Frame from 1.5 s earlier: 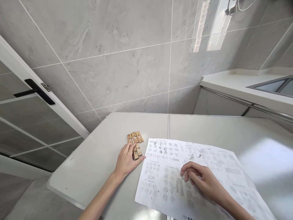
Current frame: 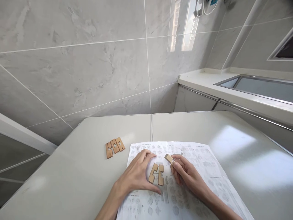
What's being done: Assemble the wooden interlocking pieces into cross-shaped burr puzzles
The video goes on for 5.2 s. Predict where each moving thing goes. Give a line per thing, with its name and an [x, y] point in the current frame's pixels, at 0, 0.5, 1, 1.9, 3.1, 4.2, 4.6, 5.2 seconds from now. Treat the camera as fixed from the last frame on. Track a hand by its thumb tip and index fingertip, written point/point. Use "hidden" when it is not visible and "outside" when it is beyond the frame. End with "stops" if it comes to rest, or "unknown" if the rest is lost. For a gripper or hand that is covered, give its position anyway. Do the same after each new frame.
small notched wooden block: [153, 173] [156, 165] [162, 166] [167, 175] [169, 177] [162, 166] [167, 177] [168, 176]
small notched wooden block: [161, 175] [161, 175] [163, 170] [163, 175] [165, 171] [160, 160] [166, 171] [166, 169]
small notched wooden block: [170, 160] [172, 157] [173, 167] [175, 171] [178, 166] [172, 169] [176, 180] [171, 173]
left hand: [163, 196]/[160, 158] [164, 181]/[159, 156] [170, 181]/[163, 157] [172, 188]/[171, 166] [177, 194]/[170, 166] [170, 178]/[161, 155] [175, 196]/[171, 166] [177, 197]/[171, 165]
right hand: [173, 161]/[169, 163] [175, 159]/[169, 160] [171, 165]/[166, 166] [170, 171]/[170, 170] [173, 162]/[170, 165] [175, 180]/[163, 162] [180, 190]/[163, 176] [174, 173]/[166, 167]

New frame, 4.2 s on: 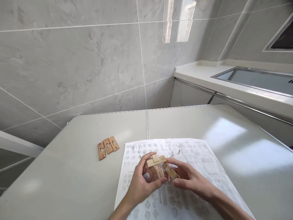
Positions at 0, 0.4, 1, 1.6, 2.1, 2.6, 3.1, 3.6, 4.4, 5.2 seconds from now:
small notched wooden block: [158, 167] [164, 180] [165, 178] [167, 172] [185, 153] [199, 140] stops
small notched wooden block: [156, 161] [163, 173] [163, 171] [164, 167] [185, 152] [202, 140] stops
small notched wooden block: [170, 171] [174, 184] [168, 175] [170, 167] [185, 152] [198, 141] stops
flat wooden slat marked 1: [108, 146] [108, 146] [108, 146] [108, 146] [108, 146] [108, 146] [108, 148] [108, 149] [108, 154] [114, 160]
flat slotted wooden slat marked 2: [114, 144] [114, 144] [114, 144] [114, 144] [114, 144] [114, 144] [113, 144] [113, 145] [113, 149] [119, 153]
left hand: [167, 180]/[157, 155] [173, 200]/[168, 167] [175, 200]/[168, 165] [172, 190]/[163, 156] [160, 165]/[160, 163] [148, 158]/[150, 156] [119, 148]/[110, 137] [118, 148]/[110, 137] [118, 152]/[112, 142] [125, 157]/[115, 143]
right hand: [173, 183]/[159, 162] [179, 196]/[160, 178] [172, 175]/[163, 168] [172, 164]/[173, 180] unknown

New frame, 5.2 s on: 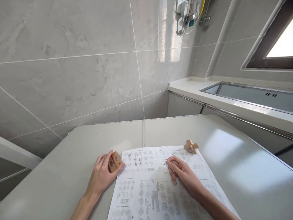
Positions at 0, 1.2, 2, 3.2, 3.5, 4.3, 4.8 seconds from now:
flat wooden slat marked 3: hidden [136, 176] [131, 164] [149, 167] stops
flat wooden slat marked 1: [112, 164] [140, 170] [138, 165] stops
flat slotted wooden slat marked 2: [118, 160] [150, 175] [155, 172] [158, 163] [157, 162] [155, 163] [149, 171]
left hand: [123, 164]/[114, 151] [145, 200]/[144, 164] [132, 166]/[128, 168] [149, 174]/[153, 178] [148, 175]/[153, 179] [152, 178]/[153, 187] [151, 178]/[152, 188]
right hand: [166, 160]/[169, 168] [161, 191]/[153, 179] [164, 181]/[158, 174] [166, 175]/[158, 162] [166, 176]/[157, 162] [168, 176]/[157, 162] [165, 182]/[152, 168]

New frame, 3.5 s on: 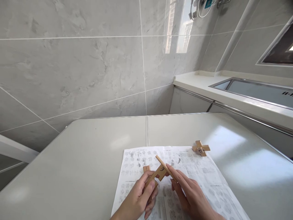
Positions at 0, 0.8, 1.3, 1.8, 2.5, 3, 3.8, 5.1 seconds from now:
flat wooden slat marked 3: [158, 174] [161, 174] [160, 175] [161, 175] [161, 175] [156, 170] [150, 164] [161, 176]
flat wooden slat marked 1: [146, 170] [146, 170] [146, 170] [146, 170] [146, 170] [150, 179] [155, 190] [167, 192]
flat slotted wooden slat marked 2: [166, 167] [165, 169] [158, 178] [160, 181] [159, 182] [155, 178] [151, 170] [160, 183]
left hand: [155, 181]/[159, 184] [160, 184]/[160, 193] [158, 184]/[158, 195] [158, 184]/[165, 191] [157, 181]/[162, 195] [151, 175]/[158, 190] [151, 173]/[156, 188] [163, 186]/[168, 208]
right hand: [175, 181]/[165, 166] [177, 182]/[166, 167] [174, 188]/[160, 174] [172, 192]/[163, 183] [172, 192]/[161, 181] [170, 193]/[161, 180] [162, 207]/[153, 185] [171, 204]/[165, 170]

